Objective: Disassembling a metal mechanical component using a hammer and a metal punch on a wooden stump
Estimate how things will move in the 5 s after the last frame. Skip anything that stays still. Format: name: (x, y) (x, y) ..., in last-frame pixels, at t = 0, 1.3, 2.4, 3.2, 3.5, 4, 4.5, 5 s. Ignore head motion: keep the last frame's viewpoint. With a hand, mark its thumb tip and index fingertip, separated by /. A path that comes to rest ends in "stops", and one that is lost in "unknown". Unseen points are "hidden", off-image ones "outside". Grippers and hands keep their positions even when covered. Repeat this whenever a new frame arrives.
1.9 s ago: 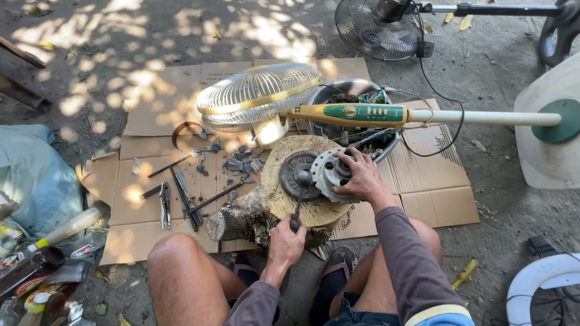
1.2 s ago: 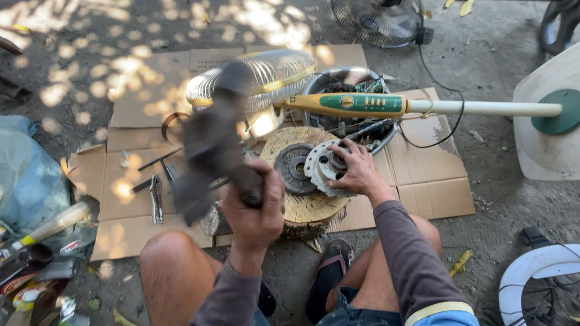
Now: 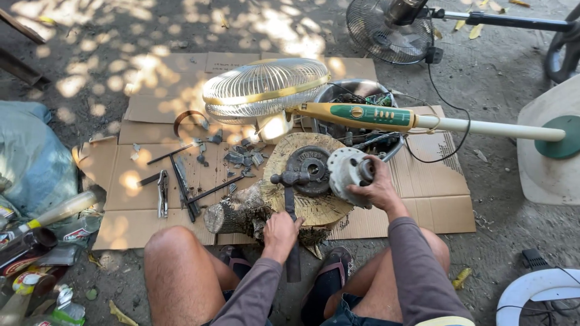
ball-peen hammer: (290, 206) (286, 210) (288, 211) (286, 209) (290, 217) (310, 201) (256, 152) (306, 193)
silver metal wheel hub: (353, 176) (352, 176) (345, 178) (343, 180) (343, 182) (343, 182) (341, 183) (342, 178)
left hand: (302, 224)/(286, 221) (312, 168)/(309, 165) (294, 171)/(295, 170) (296, 221)/(281, 211) (298, 222)/(298, 215) (305, 232)/(303, 212) (286, 174)/(289, 163) (304, 217)/(300, 217)
right hand: (346, 187)/(363, 157) (345, 191)/(363, 159) (340, 200)/(353, 162) (333, 203)/(360, 161) (333, 200)/(354, 162) (335, 205)/(352, 165) (334, 201)/(353, 166) (336, 198)/(353, 162)

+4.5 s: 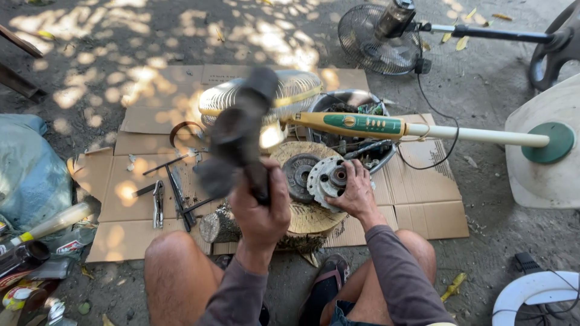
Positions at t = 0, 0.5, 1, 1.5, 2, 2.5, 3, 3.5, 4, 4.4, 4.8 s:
ball-peen hammer: (245, 149) (298, 192) (294, 185) (295, 185) (299, 192) (270, 157) (297, 190) (302, 171) (301, 176) (296, 188) (296, 191)
left hand: (275, 171)/(278, 160) (296, 216)/(293, 217) (294, 210)/(294, 210) (298, 202)/(296, 197) (295, 211)/(296, 218) (289, 174)/(289, 172) (295, 217)/(291, 214) (301, 192)/(300, 194) (302, 200)/(301, 200) (300, 212)/(299, 218) (299, 214)/(299, 221)
right hand: (326, 200)/(344, 165) (328, 197)/(344, 161) (328, 194)/(345, 161) (328, 195)/(349, 162) (332, 196)/(350, 162) (330, 197)/(347, 163) (328, 195)/(346, 159) (332, 191)/(357, 161) (332, 189)/(358, 161) (331, 195)/(351, 161) (333, 195)/(350, 160)

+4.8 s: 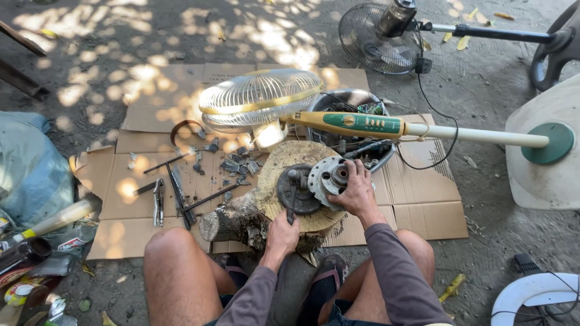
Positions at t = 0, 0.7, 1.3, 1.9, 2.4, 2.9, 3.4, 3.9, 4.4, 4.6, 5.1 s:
ball-peen hammer: (293, 195) (263, 172) (285, 199) (290, 201) (217, 188) (298, 168) (296, 198) (254, 164) (290, 196) (290, 194) (283, 178)
left hand: (295, 218)/(296, 224) (289, 184)/(290, 177) (286, 220)/(282, 220) (299, 219)/(293, 204) (296, 168)/(280, 160) (297, 190)/(299, 185) (300, 218)/(297, 222) (286, 170)/(283, 176) (293, 227)/(292, 224) (293, 223)/(294, 220) (293, 202)/(294, 200)

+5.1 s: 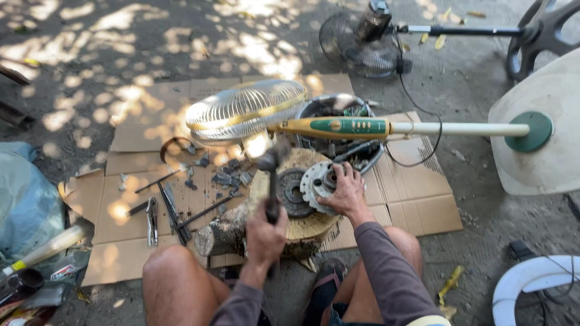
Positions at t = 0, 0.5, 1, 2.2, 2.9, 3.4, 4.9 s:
ball-peen hammer: (273, 186) (290, 200) (285, 208) (289, 210) (294, 206) (293, 207) (281, 208)
silver metal wheel hub: (324, 187) (324, 179) (345, 183) (337, 200) (351, 195) (342, 193) (333, 192)
left hand: (284, 208)/(285, 206) (293, 229)/(291, 228) (285, 237)/(283, 236) (287, 237)/(287, 236) (293, 234)/(294, 234) (291, 236)/(292, 234) (289, 224)/(291, 220)
right hand: (316, 201)/(334, 169) (318, 199)/(327, 162) (341, 198)/(356, 167) (354, 174)/(360, 180) (369, 175)/(377, 189) (359, 169)/(363, 176) (358, 172)/(355, 190)

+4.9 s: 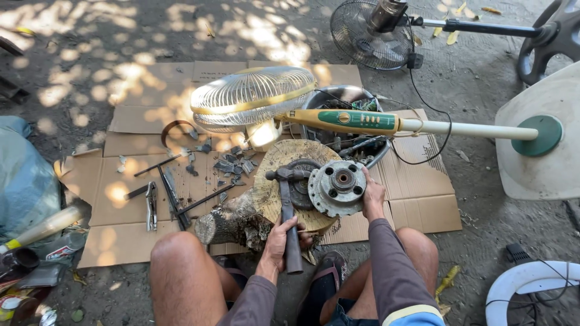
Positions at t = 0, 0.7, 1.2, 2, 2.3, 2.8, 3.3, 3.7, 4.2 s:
ball-peen hammer: (286, 201) (312, 191) (312, 188) (300, 161) (146, 198) (293, 189) (306, 186) (220, 163) (296, 166)
left hand: (294, 217)/(295, 214) (314, 223)/(309, 213) (312, 222)/(311, 215) (309, 192)/(304, 186) (299, 165)/(269, 161) (296, 224)/(289, 216) (312, 221)/(308, 206) (306, 165)/(295, 162) (304, 211)/(303, 207)
right hand: (365, 168)/(360, 186) (368, 159)/(370, 173) (355, 164)/(369, 168) (351, 164)/(365, 174) (356, 156)/(371, 166) (355, 166)/(368, 178) (364, 169)/(370, 178) stops

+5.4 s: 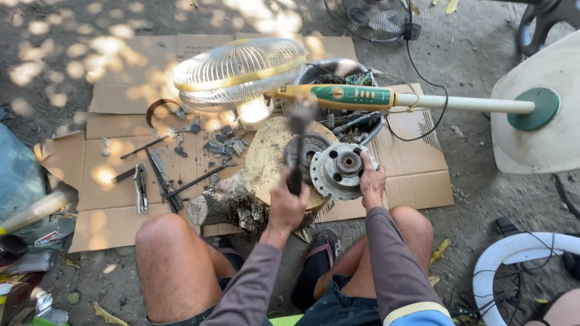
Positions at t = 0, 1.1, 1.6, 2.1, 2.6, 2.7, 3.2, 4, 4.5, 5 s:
ball-peen hammer: (298, 149) (303, 174) (291, 182) (289, 174) (292, 166) (291, 148) (280, 173) (296, 161) (293, 163) (280, 175)
left hand: (306, 186)/(304, 177) (295, 214)/(293, 208) (290, 226)/(289, 220) (293, 213)/(289, 206) (300, 208)/(297, 201) (300, 194)/(297, 183) (287, 215)/(283, 209) (302, 205)/(299, 199) (301, 202)/(297, 197) (287, 211)/(286, 206)
right hand: (360, 153)/(368, 165) (374, 158)/(372, 168) (349, 148)/(357, 157) (346, 149)/(355, 157) (347, 147)/(356, 155) (348, 147)/(356, 156) (339, 146)/(355, 150) (351, 150)/(358, 161) stops

